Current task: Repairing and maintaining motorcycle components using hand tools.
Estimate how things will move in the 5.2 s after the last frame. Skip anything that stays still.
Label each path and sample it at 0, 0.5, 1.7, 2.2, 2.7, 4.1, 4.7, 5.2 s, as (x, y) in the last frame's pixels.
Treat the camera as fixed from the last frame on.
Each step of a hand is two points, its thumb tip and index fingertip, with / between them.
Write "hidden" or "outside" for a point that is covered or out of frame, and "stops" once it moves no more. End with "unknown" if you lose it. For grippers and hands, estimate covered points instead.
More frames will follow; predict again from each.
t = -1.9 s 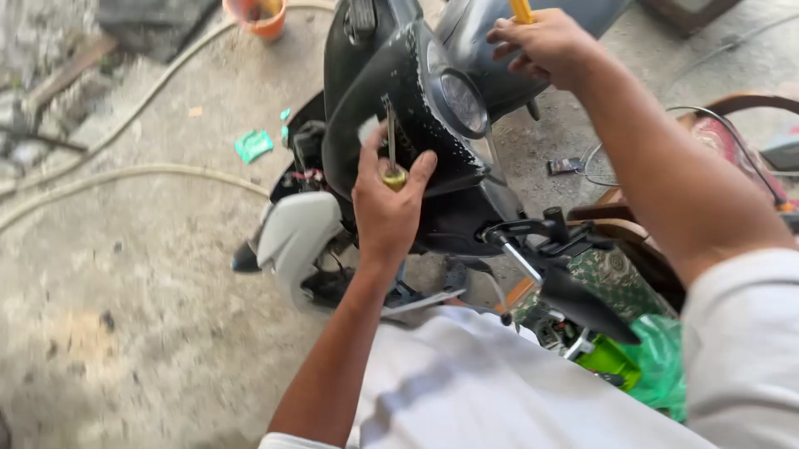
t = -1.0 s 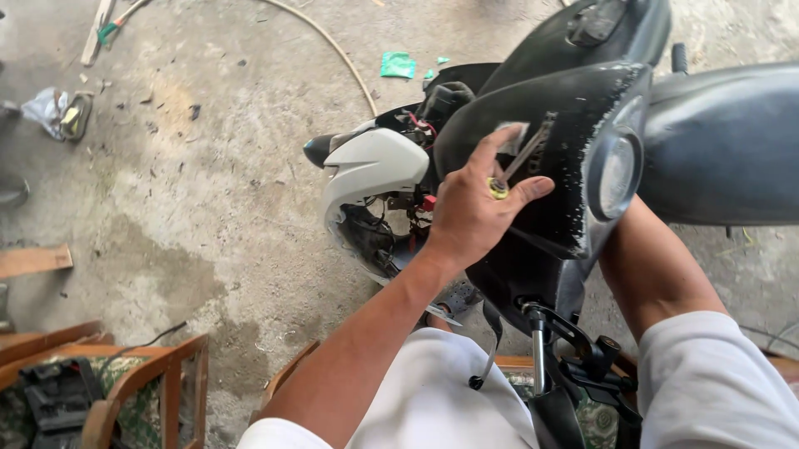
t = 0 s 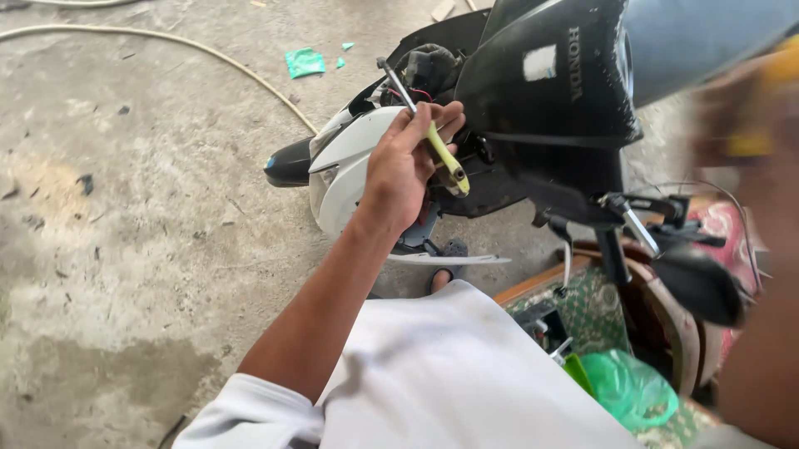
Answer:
yellow-handled screwdriver: (559, 80) (473, 164) (453, 156) (454, 152) (451, 157) (474, 152) (465, 149) (461, 152)
yellow-green ratchet wrench with metal extension: (436, 140) (413, 228) (453, 198) (456, 191) stops
left hand: (419, 111)/(434, 115) (427, 215)/(437, 216) (443, 163)/(449, 165) (446, 156)/(448, 162) (453, 161)/(452, 169) (454, 166)/(456, 165) stops

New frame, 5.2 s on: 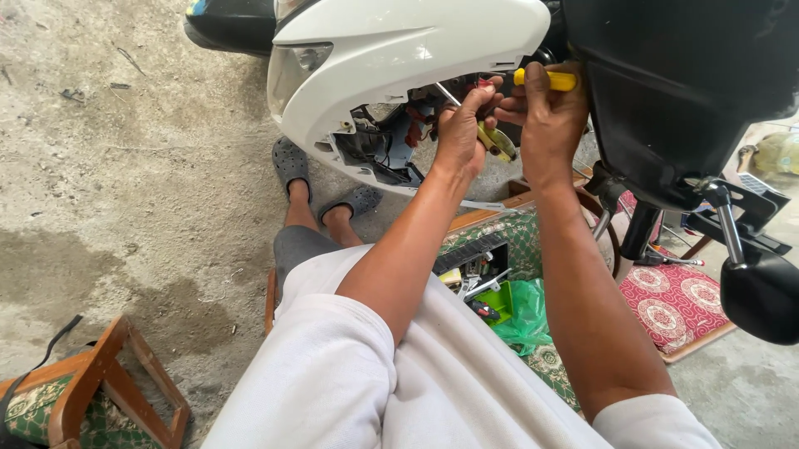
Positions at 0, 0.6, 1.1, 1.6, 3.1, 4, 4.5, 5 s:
right hand: (537, 66)/(532, 77) (545, 55)/(539, 66) (547, 58)/(552, 75) (552, 59)/(539, 85) (553, 53)/(540, 59) (561, 75)/(563, 73) (566, 69)/(545, 82) (556, 59)/(544, 62)

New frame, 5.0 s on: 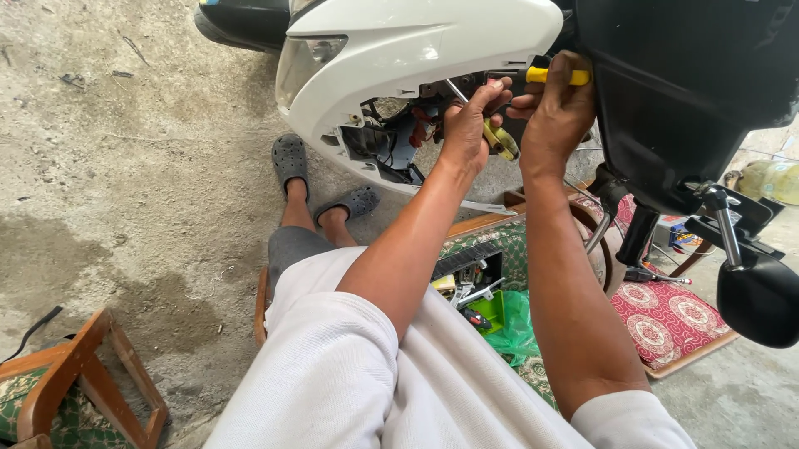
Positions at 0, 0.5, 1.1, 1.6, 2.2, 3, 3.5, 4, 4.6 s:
yellow-green ratchet wrench with metal extension: (486, 125) (486, 126) (488, 125) (487, 125) (487, 126) (508, 126) (506, 126) (485, 128) (486, 131)
left hand: (499, 86)/(503, 82) (498, 84)/(500, 82) (499, 89)/(500, 85) (499, 87)/(502, 82) (498, 86)/(501, 83) (520, 74)/(520, 93) (519, 75)/(518, 90) (489, 77)/(497, 85) (496, 81)/(501, 87)
right hand: (564, 60)/(552, 64) (553, 56)/(552, 58) (555, 61)/(550, 69) (552, 63)/(567, 63) (557, 54)/(534, 77) (569, 49)/(540, 95) (569, 77)/(566, 73) (564, 64)/(562, 68) (562, 57)/(555, 65)

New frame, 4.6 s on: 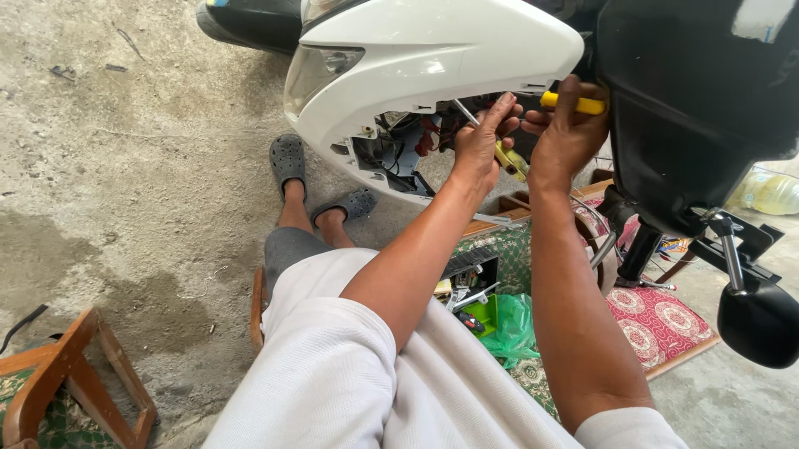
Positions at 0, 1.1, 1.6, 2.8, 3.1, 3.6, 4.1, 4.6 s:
yellow-green ratchet wrench with metal extension: (494, 146) (501, 145) (508, 147) (504, 145) (515, 146) (509, 147) (505, 149) (525, 156)
left hand: (507, 99)/(510, 104) (508, 104)/(515, 101) (513, 101)/(521, 102) (512, 99)/(525, 105) (514, 96)/(528, 100) (510, 98)/(526, 102) (510, 100)/(523, 102) (535, 104)/(550, 102)
right hand: (576, 81)/(567, 87) (587, 78)/(575, 82) (609, 85)/(575, 89) (594, 96)/(579, 95) (593, 93)/(577, 92) (579, 88)/(582, 79) (580, 86)/(581, 90) (590, 69)/(576, 94)

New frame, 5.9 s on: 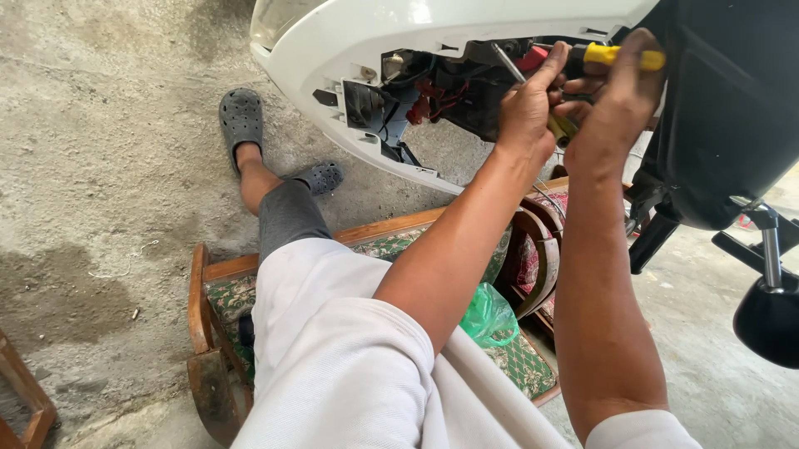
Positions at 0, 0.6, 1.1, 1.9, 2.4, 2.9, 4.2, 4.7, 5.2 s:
yellow-green ratchet wrench with metal extension: (546, 110) (545, 108) (535, 107) (530, 110) (530, 112) (508, 114) (497, 114) (501, 112) (500, 107)
left hand: (562, 49)/(558, 71) (564, 45)/(558, 71) (561, 45)/(550, 74) (545, 46)/(548, 61) (551, 50)/(542, 73) (532, 50)/(529, 63) (514, 57)/(516, 64) (521, 55)/(523, 60) (530, 55)/(526, 71)
right hand: (641, 44)/(622, 46) (635, 44)/(618, 57) (629, 38)/(615, 57) (610, 34)/(594, 52) (622, 45)/(606, 58) (617, 27)/(599, 43) (610, 37)/(599, 51) (624, 29)/(592, 48) (620, 34)/(591, 51)

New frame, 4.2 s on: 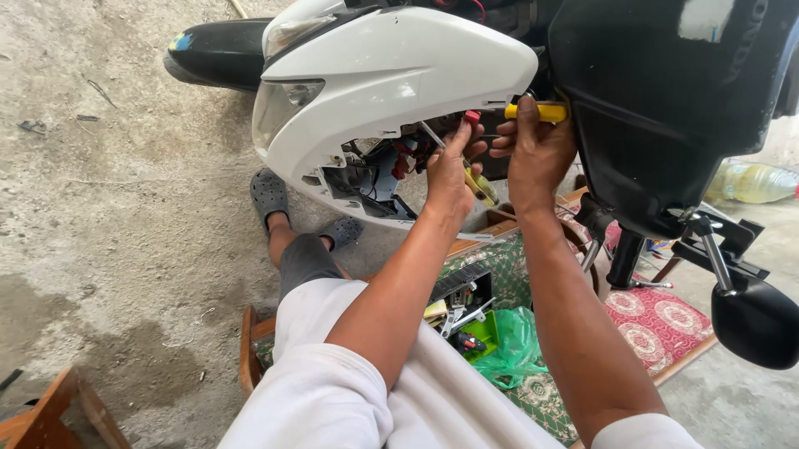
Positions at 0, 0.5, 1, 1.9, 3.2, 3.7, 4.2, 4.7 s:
yellow-handled screwdriver: (516, 111) (516, 107) (516, 110) (513, 102) (566, 320) (532, 433) (487, 423) (435, 362)
yellow-green ratchet wrench with metal extension: (461, 168) (464, 166) (463, 162) (460, 161) (517, 279) (509, 388) (490, 416) (435, 359)
left hand: (462, 122)/(468, 125) (468, 119)/(473, 120) (475, 117)/(479, 128) (471, 116)/(473, 123) (547, 271)/(548, 283) (530, 390)/(520, 392) (507, 416)/(491, 404) (498, 403)/(484, 392)
right hand: (525, 100)/(526, 108) (533, 93)/(519, 107) (534, 95)/(519, 109) (514, 97)/(509, 103) (555, 313)/(571, 310) (530, 421)/(540, 423) (491, 417)/(493, 419) (432, 362)/(437, 361)

